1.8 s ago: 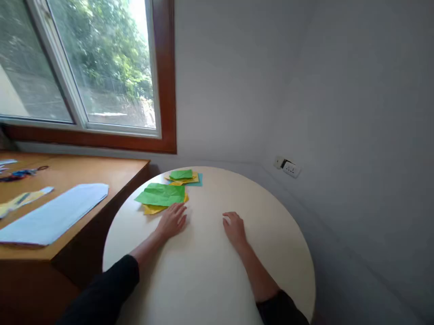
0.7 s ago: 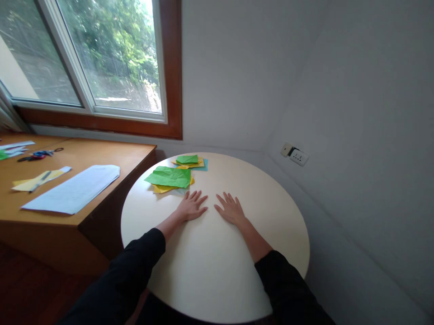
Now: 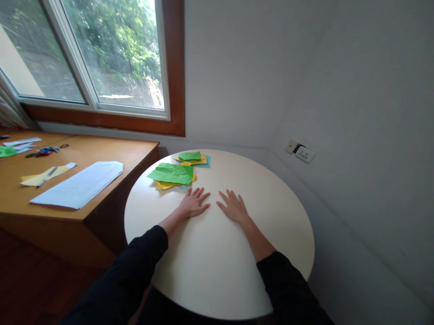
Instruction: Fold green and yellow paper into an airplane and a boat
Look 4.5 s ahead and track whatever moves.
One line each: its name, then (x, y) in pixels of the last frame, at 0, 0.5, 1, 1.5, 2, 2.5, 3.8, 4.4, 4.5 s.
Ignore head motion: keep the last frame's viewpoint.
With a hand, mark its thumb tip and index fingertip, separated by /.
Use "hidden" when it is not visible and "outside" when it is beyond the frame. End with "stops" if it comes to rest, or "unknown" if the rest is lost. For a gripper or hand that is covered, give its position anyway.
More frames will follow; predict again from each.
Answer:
large creased green paper sheet: (172, 173) (172, 173) (172, 173) (175, 173) (214, 193) (222, 197) stops
left hand: (210, 205)/(210, 194) (199, 200)/(203, 200) (183, 188)/(181, 180) (183, 181)/(185, 183) (196, 189)/(197, 196) (204, 199)/(205, 201) (206, 204)/(209, 197) (209, 211)/(211, 198) (209, 211)/(211, 199)

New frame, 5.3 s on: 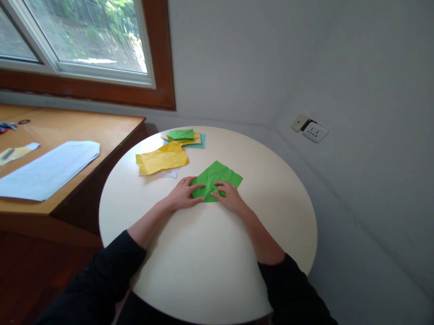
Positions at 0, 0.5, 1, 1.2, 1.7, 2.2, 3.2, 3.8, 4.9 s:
large creased green paper sheet: (215, 182) (215, 183) (216, 181) (217, 182) (217, 184) (216, 185) (216, 197) (218, 212) (215, 218)
left hand: (203, 199)/(205, 186) (202, 201)/(204, 186) (201, 198)/(202, 182) (197, 192)/(198, 178) (192, 185)/(194, 178) (201, 194)/(205, 192) (199, 194)/(204, 192) (202, 201)/(209, 200) (200, 196)/(207, 185)
right hand: (212, 193)/(215, 198) (212, 195)/(211, 189) (217, 192)/(216, 184) (221, 191)/(219, 185) (222, 191)/(220, 187) (221, 191)/(219, 185) (215, 190)/(212, 193) (222, 187)/(220, 173) (217, 193)/(212, 193)

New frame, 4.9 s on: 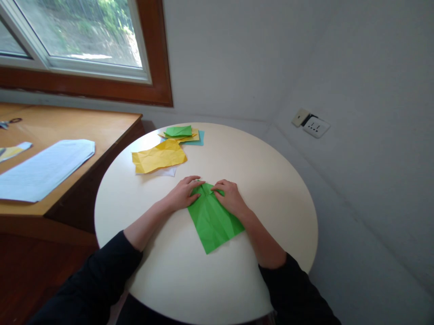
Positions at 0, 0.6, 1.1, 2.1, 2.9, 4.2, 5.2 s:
large creased green paper sheet: (214, 217) (214, 216) (213, 218) (211, 218) (212, 217) (207, 212) (204, 212)
left hand: (198, 195)/(206, 183) (199, 195)/(205, 186) (198, 193)/(204, 178) (198, 193)/(202, 175) (201, 198)/(201, 174) (190, 191)/(201, 189) (197, 190)/(201, 189)

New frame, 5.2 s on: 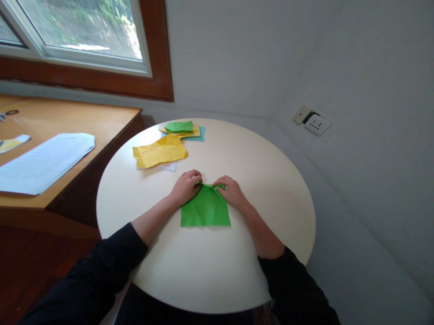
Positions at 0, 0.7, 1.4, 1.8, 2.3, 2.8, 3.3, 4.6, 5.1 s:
large creased green paper sheet: (205, 207) (215, 201) (212, 201) (209, 201) (208, 198) (208, 199) (206, 197) (209, 201) (209, 202)
left hand: (198, 184)/(202, 184) (195, 186)/(209, 182) (198, 183)/(203, 184) (199, 184)/(202, 178) (204, 182)/(205, 173) (203, 185)/(204, 176) (202, 183)/(195, 176) (203, 185)/(196, 183) (203, 184)/(196, 183)
right hand: (220, 188)/(212, 188) (227, 182)/(219, 180) (226, 183)/(219, 183) (225, 185)/(215, 181) (218, 181)/(215, 179) (215, 184)/(217, 169) (215, 184)/(218, 178) (213, 187)/(213, 182) (211, 192)/(208, 184)

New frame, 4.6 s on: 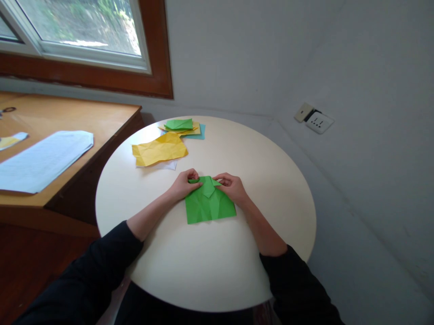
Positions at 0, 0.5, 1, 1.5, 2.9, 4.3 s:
left hand: (203, 183)/(196, 181) (203, 183)/(196, 182) (204, 183)/(198, 181) (207, 184)/(205, 179) (206, 185)/(208, 175) (203, 185)/(208, 186)

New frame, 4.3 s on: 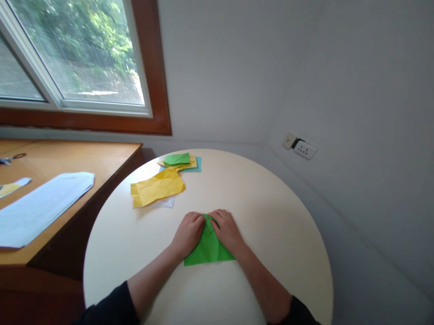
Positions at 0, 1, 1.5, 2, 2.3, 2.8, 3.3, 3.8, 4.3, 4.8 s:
left hand: (202, 224)/(206, 225) (201, 224)/(207, 226) (201, 223)/(207, 227) (201, 227)/(206, 229) (198, 232)/(206, 229) (199, 233)/(207, 229) (200, 233)/(207, 229) (201, 232)/(207, 229) stops
right hand: (211, 220)/(206, 218) (212, 221)/(206, 222) (212, 222)/(208, 225) (213, 222)/(208, 224) (215, 229)/(208, 229) (212, 241)/(204, 227) (213, 231)/(206, 230) stops

